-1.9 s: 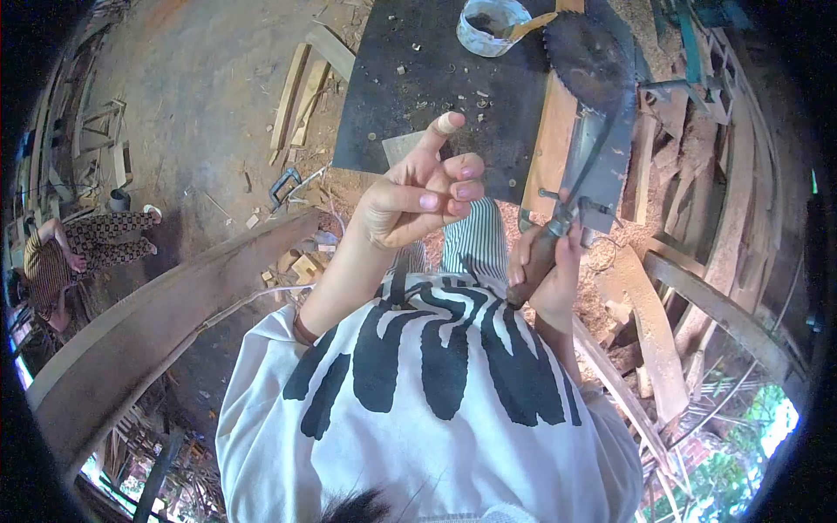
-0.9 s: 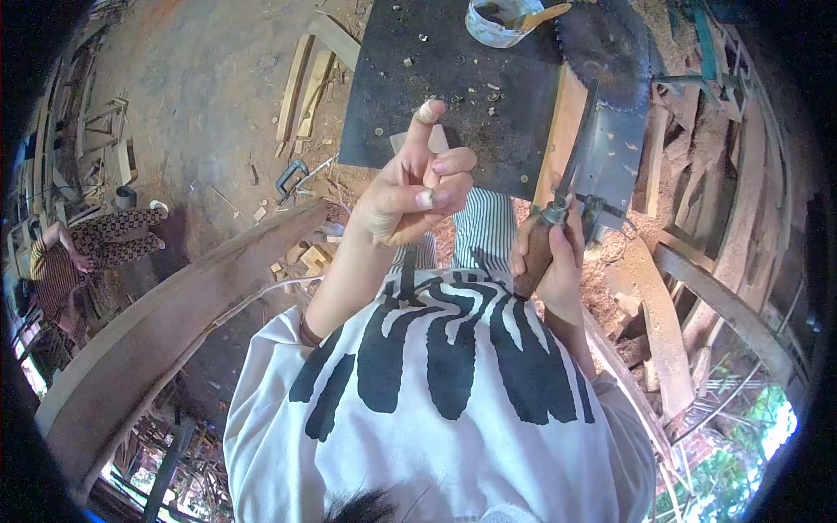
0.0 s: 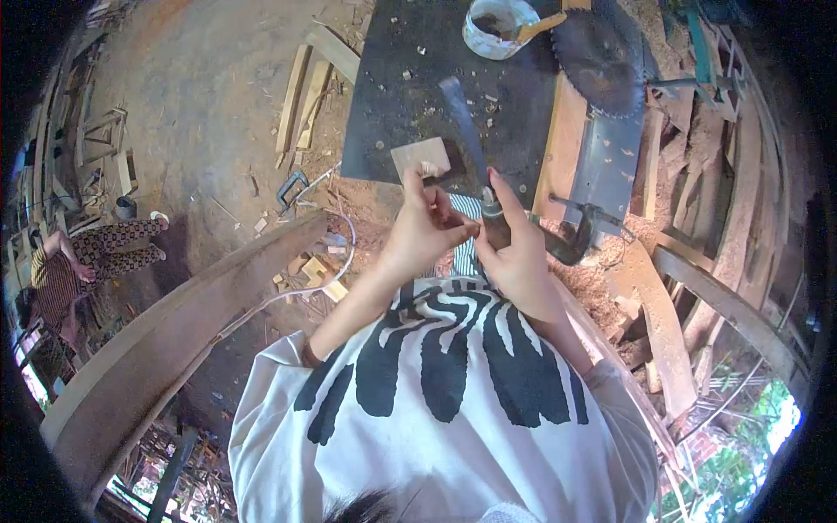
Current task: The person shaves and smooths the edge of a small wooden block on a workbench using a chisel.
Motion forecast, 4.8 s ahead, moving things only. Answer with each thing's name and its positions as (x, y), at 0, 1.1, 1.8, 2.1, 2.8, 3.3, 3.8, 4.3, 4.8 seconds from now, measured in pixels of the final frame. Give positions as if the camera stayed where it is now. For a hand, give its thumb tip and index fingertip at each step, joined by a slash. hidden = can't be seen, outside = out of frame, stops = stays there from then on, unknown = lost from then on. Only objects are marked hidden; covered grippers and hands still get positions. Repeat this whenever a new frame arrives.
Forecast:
wood-handled chisel: (484, 180) (465, 207) (459, 196) (462, 199) (460, 199) (460, 204) (454, 194) (447, 178) (452, 195)
left hand: (469, 228)/(438, 174) (432, 150)/(417, 137) (428, 145)/(420, 141) (427, 145)/(420, 139) (427, 146)/(420, 138) (419, 150)/(415, 142) (407, 150)/(405, 142) stops
right hand: (479, 231)/(490, 169) (468, 228)/(472, 199) (462, 221)/(464, 194) (465, 227)/(466, 199) (468, 222)/(464, 196) (463, 232)/(463, 204) (456, 221)/(457, 194) (453, 210)/(454, 183) (455, 225)/(456, 196)

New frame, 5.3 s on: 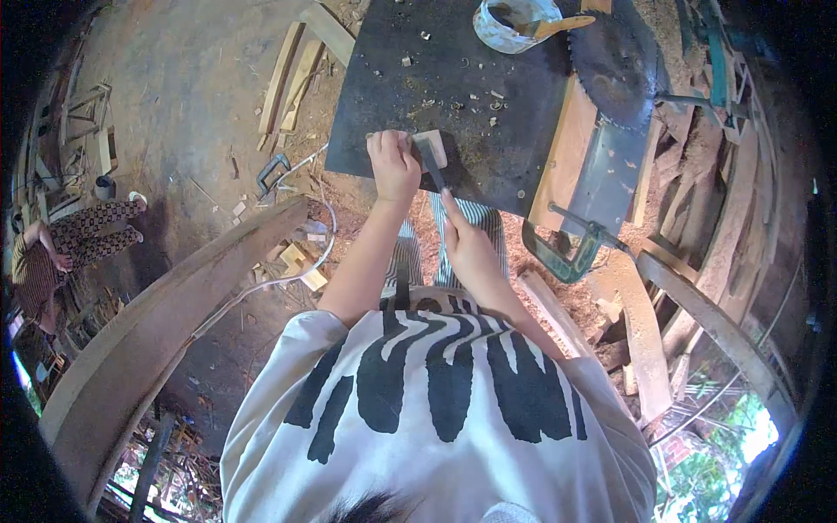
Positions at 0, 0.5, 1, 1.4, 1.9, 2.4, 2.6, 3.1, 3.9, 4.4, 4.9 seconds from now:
wood-handled chisel: (442, 190) (436, 190) (438, 195) (433, 201) (428, 193) (422, 178) (426, 191) (422, 169) (446, 200) (442, 193) (441, 176)
left hand: (403, 144)/(403, 138) (398, 146)/(395, 138) (392, 145)/(393, 141) (393, 145)/(395, 142) (389, 147)/(395, 139) (389, 148)/(378, 135) (389, 150)/(377, 134) (385, 147)/(377, 134) (395, 142)/(399, 135) stops
right hand: (444, 227)/(447, 194) (440, 228)/(443, 194) (439, 229)/(442, 195) (435, 239)/(438, 205) (429, 233)/(433, 201) (423, 218)/(428, 186) (426, 232)/(429, 200) (423, 205)/(426, 175) (447, 234)/(449, 206) (438, 226)/(443, 198) (439, 209)/(441, 180)

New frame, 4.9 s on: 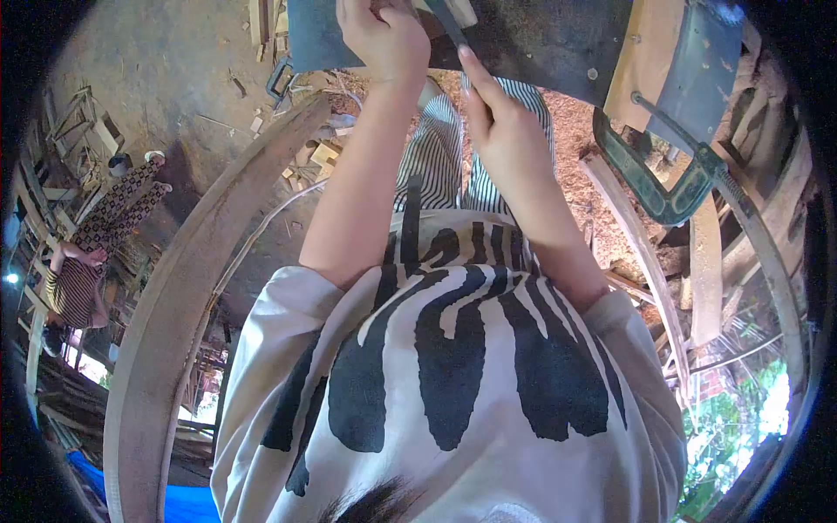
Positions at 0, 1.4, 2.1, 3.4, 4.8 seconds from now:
wood-handled chisel: (462, 47) (472, 52) (474, 68) (445, 51) (473, 156)
left hand: (373, 11)/outside (377, 10)/outside (380, 8)/outside outside/(380, 1) (354, 2)/(364, 2)
right hand: (466, 98)/(464, 53) (475, 103)/(476, 55) (477, 122)/(476, 73) (447, 99)/(445, 54) (478, 166)/(466, 151)

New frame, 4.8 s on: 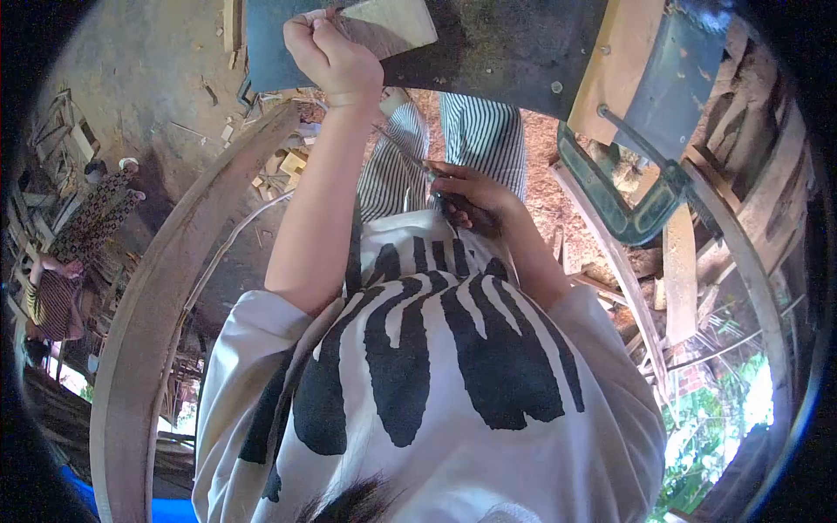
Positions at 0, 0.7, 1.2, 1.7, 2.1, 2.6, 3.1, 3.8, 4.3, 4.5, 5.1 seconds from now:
wood-handled chisel: (432, 173) (431, 168) (430, 165) (430, 121) (433, 113) (483, 253) (480, 122) (446, 84) (451, 96) (437, 75) (433, 89)
left hand: (308, 21)/(319, 20) (311, 17)/(321, 12) (309, 23)/(318, 17) (318, 18)/(322, 14) (311, 21)/(315, 17) (324, 15)/(327, 15) (340, 0)/(339, 7) (337, 2)/(346, 0) outside stops
right hand: (435, 184)/(425, 168) (382, 118)/(380, 109) (429, 161)/(414, 171) (433, 102)/(409, 111) (426, 92)/(419, 104) (500, 294)/(500, 266) (483, 174)/(492, 120) (448, 140)/(444, 92) (448, 154)/(445, 103) (438, 136)/(437, 84) (432, 154)/(439, 94)

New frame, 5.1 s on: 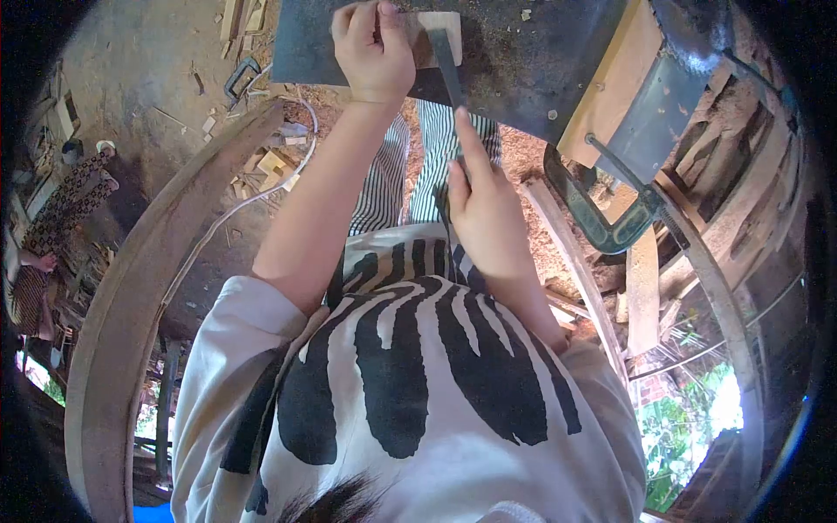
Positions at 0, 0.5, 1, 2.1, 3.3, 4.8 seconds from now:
wood-handled chisel: (459, 107) (451, 118) (433, 93) (422, 88) (432, 92) (424, 66)
left hand: (389, 7)/(390, 10) (379, 3)/(385, 10) (373, 6)/(388, 12) (370, 16)/(380, 15) (355, 21)/outside (362, 18)/(367, 2)
right hand: (450, 165)/(463, 112) (441, 173)/(453, 120) (427, 152)/(434, 104) (422, 151)/(429, 102) (435, 148)/(434, 102) (420, 121)/(426, 70)

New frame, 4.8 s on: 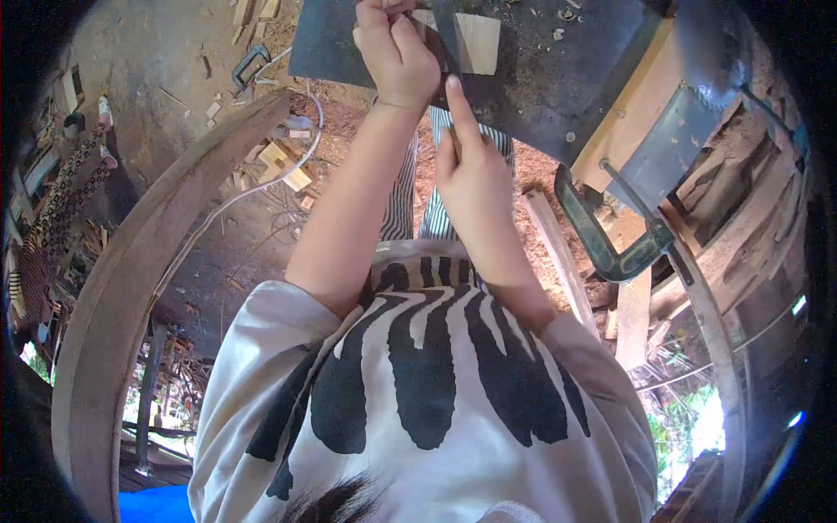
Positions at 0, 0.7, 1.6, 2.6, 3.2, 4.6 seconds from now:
wood-handled chisel: (452, 76) (469, 127) (470, 99) (485, 103) (503, 140) (516, 64)
small wooden block: (455, 42) (458, 40) (465, 41) (466, 40) (464, 39) (481, 51)
left hand: (392, 18)/(400, 1) (411, 22)/(416, 7) (414, 23)/(422, 10) (414, 19)/(419, 8) (412, 20)/(417, 7) (468, 23)/(459, 20)
right hand: (442, 133)/(455, 81) (454, 180)/(468, 132) (455, 163)/(471, 112) (472, 163)/(487, 113) (485, 196)/(505, 145) (499, 117)/(519, 70)

